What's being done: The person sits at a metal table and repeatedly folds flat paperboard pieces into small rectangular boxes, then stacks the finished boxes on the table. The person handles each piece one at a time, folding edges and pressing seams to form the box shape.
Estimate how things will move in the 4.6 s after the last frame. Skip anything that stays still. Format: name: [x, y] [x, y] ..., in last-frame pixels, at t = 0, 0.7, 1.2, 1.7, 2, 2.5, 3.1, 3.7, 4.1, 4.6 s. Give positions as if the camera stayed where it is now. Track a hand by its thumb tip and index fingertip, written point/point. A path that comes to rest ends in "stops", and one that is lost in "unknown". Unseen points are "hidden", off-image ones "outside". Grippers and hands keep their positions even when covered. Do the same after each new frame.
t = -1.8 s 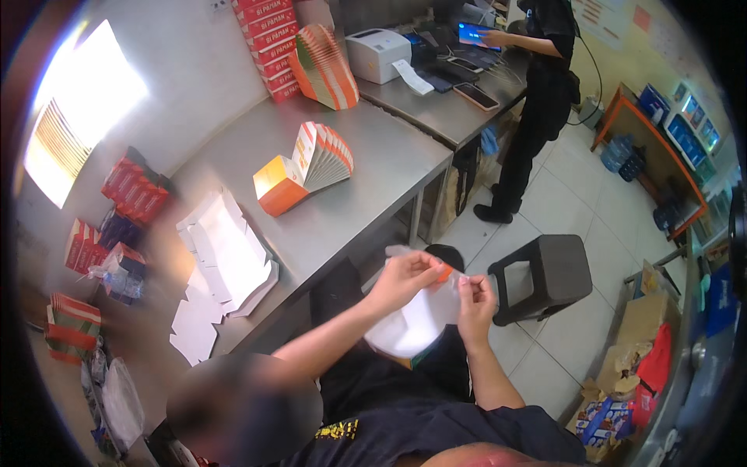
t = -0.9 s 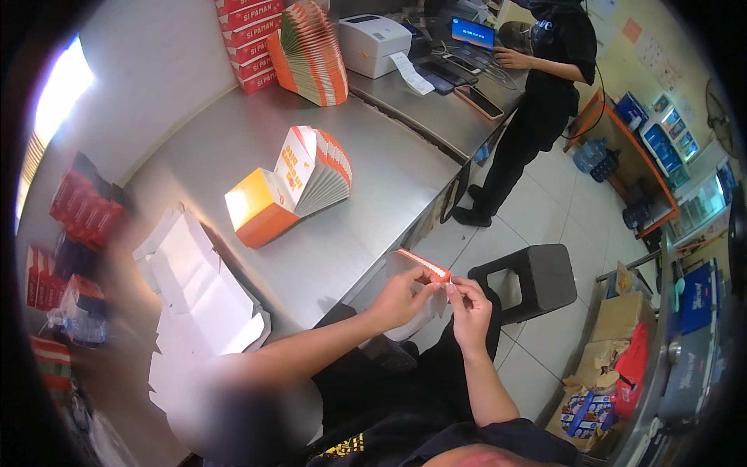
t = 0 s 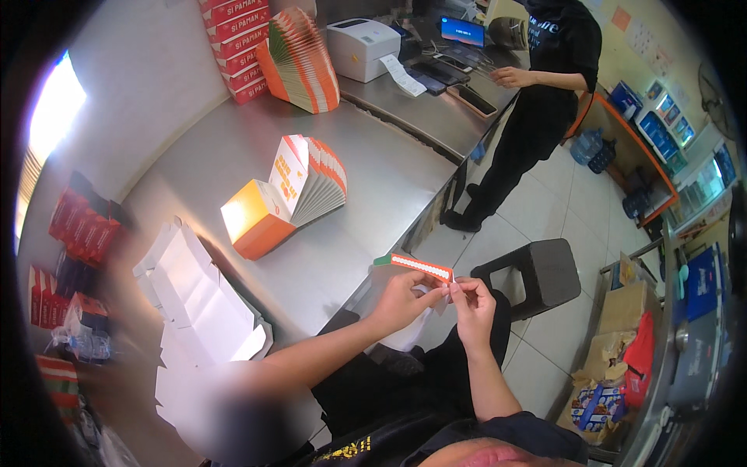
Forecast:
orange and white paperboard box: [412, 301] [412, 303] [440, 321] [438, 319] [431, 326] [434, 328] [433, 332] [428, 334] [429, 336] [431, 339]
left hand: [442, 289]/[445, 281] [438, 287]/[439, 276] [438, 290]/[440, 280] [440, 288]/[445, 272] [438, 282]/[437, 270] [439, 282]/[442, 269] [447, 296]/[443, 280] [439, 295]/[434, 280] [439, 303]/[436, 289] [437, 305]/[438, 289]
right hand: [454, 284]/[454, 289] [446, 287]/[452, 290] [481, 279]/[482, 286] [458, 278]/[456, 274] [447, 287]/[450, 283] [454, 282]/[445, 280] [447, 291]/[444, 285] [440, 293]/[436, 288] [438, 301]/[434, 294] [439, 301]/[436, 296]

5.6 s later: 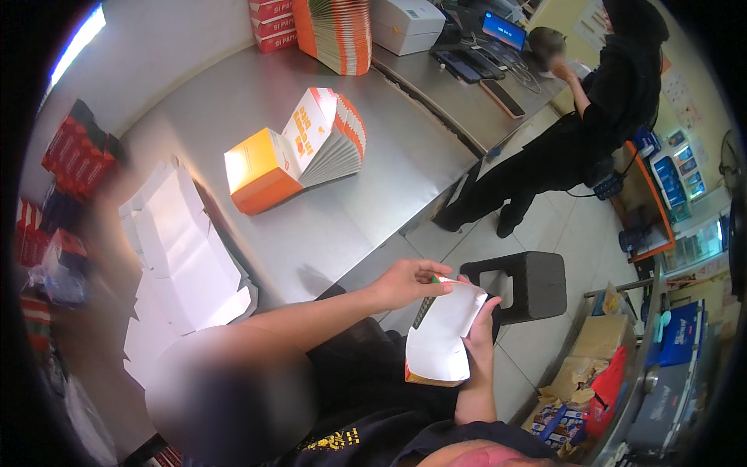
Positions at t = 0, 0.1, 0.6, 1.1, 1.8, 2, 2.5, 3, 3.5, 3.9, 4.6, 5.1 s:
orange and white paperboard box: [444, 333] [442, 334] [437, 319] [436, 303] [458, 265] [421, 255] [434, 302] [442, 298] [431, 283] [246, 176] [293, 154] [303, 160]
left hand: [449, 291]/[450, 271] [450, 293]/[449, 279] [444, 268]/[429, 281] [441, 263]/[425, 278] [447, 282]/[450, 246] [429, 269]/[429, 248] [435, 292]/[444, 278] [437, 305]/[448, 249] [442, 319]/[440, 259] [266, 216]/[251, 123] [291, 180]/[288, 122] [309, 138]/[293, 118]
right hand: [494, 292]/[458, 279] [488, 288]/[454, 280] [478, 262]/[453, 259] [487, 272]/[462, 273] [450, 283]/[449, 281] [415, 307]/[436, 266] [439, 329]/[456, 280] [453, 296]/[459, 292] [435, 303]/[451, 295] [424, 310]/[422, 303] [406, 315]/[405, 314] [400, 317]/[401, 315]

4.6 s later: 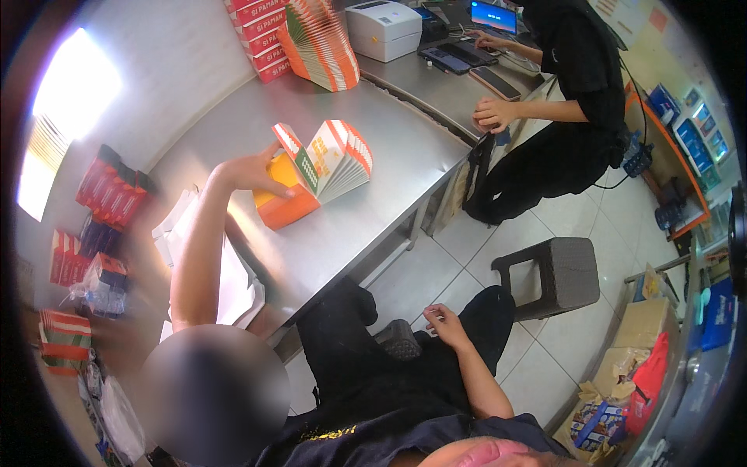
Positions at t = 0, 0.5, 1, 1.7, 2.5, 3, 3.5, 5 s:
orange and white paperboard box: [292, 170] [304, 174] [315, 184] [300, 169] stops
orange and white paperboard box: [228, 271] [228, 271] [228, 271] [228, 271] [199, 265] [194, 266] [473, 269] [418, 305]
left hand: [290, 193]/[286, 143] [305, 154]/[290, 138] [346, 176]/[343, 173] [220, 318]/[201, 280] [215, 301]/[212, 303] [194, 282]/[188, 283] [416, 359]/[429, 360] [435, 304]/[433, 297]
right hand: [425, 312]/[425, 312] [419, 315]/[422, 313] [419, 314]/[423, 313] [416, 315]/[419, 314] [422, 312]/[424, 312] [425, 313]/[426, 314] [541, 321]/[494, 282] [451, 301]/[446, 299]

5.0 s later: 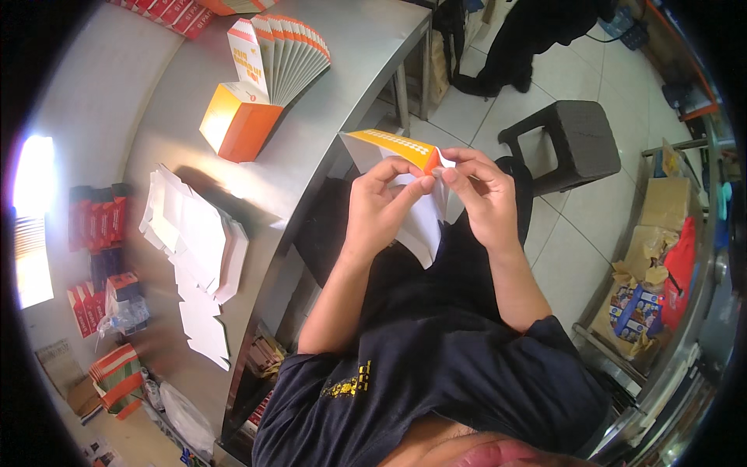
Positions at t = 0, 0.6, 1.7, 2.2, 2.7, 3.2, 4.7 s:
orange and white paperboard box: [409, 187] [401, 169] [439, 154] [436, 178] [442, 178] [473, 113] [388, 194]
left hand: [429, 181]/[425, 174] [431, 178]/[428, 168] [417, 176]/[413, 153] [423, 176]/[419, 150] [420, 175]/[417, 157] [428, 188]/[407, 167] [432, 201]/[433, 183]
right hand: [447, 173]/[441, 172] [439, 176]/[447, 176] [450, 157]/[454, 150] [436, 166]/[436, 165] [422, 179]/[425, 172] [453, 171]/[449, 159] [448, 189]/[452, 188]

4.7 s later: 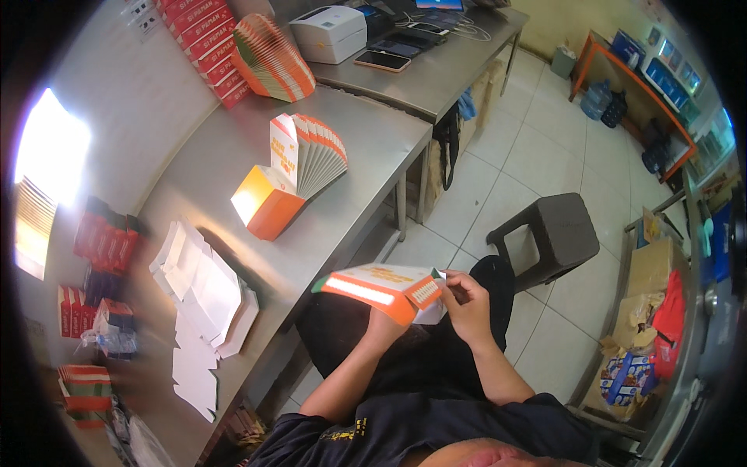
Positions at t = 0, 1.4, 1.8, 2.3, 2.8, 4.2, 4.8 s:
orange and white paperboard box: [385, 290] [438, 267] [450, 258] [439, 270] [485, 278] [480, 287] [461, 305]
left hand: [423, 297]/[424, 282] [425, 286]/[413, 276] [397, 272]/[400, 260] [402, 273]/[405, 261] [436, 294]/[438, 282] [435, 292]/[435, 278] [433, 299]/[426, 291]
right hand: [437, 287]/[440, 286] [461, 271]/[466, 268] [468, 276]/[472, 279] [466, 280]/[471, 291] [451, 286]/[451, 282] [439, 299]/[447, 286] [428, 304]/[430, 294]

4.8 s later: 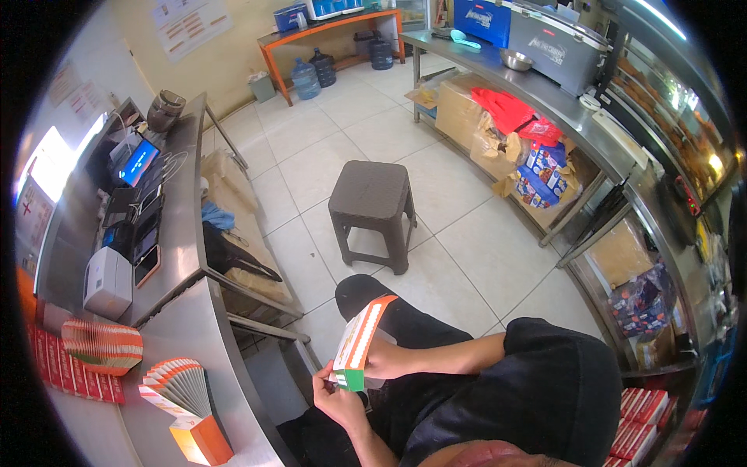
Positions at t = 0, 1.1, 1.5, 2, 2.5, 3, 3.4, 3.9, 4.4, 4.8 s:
orange and white paperboard box: [363, 342] [355, 360] [328, 389] [330, 408] [314, 407] [320, 411] [324, 388] [346, 381] [339, 377] [336, 372]
left hand: [343, 365]/[335, 366] [344, 381]/[337, 381] [314, 393]/[278, 403] [301, 390]/[301, 385] [306, 391]/[303, 388] [312, 387]/[308, 384] [311, 383]/[300, 379] [305, 390]/[291, 384] [313, 384]/[304, 380] [310, 378]/[303, 373]
right hand: [346, 371]/[339, 363] [354, 349]/[352, 325] [319, 352]/[313, 339] [303, 373]/[305, 369] [307, 379]/[308, 375] [314, 383]/[315, 378] [309, 352]/[312, 346] [319, 343]/[328, 342] [319, 377]/[316, 373] [316, 368]/[316, 368]

